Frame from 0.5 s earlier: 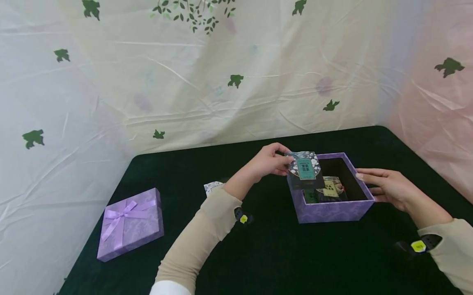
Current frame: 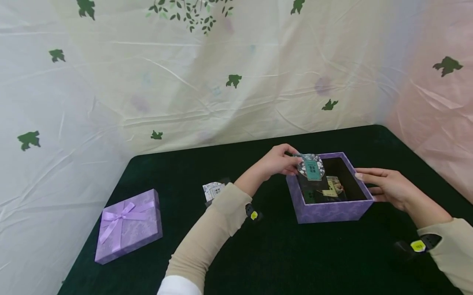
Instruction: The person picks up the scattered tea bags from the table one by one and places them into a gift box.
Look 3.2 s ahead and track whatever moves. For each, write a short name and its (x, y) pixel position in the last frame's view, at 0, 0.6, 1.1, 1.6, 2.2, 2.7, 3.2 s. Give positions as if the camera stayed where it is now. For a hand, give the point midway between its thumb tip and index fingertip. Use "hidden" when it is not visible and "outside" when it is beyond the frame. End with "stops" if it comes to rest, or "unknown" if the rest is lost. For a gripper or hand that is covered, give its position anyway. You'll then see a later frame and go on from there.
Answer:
dark floral tea bag with teal label: (313, 172) (321, 188) stops
left hand: (301, 157) (310, 163) (299, 161) (277, 160) (253, 169) (234, 178) (220, 190)

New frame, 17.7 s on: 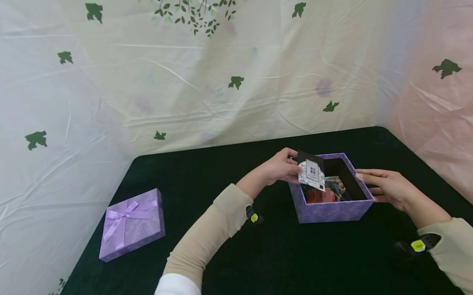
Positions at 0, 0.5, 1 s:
white and black tea bag: (311, 171) (315, 194) (315, 194)

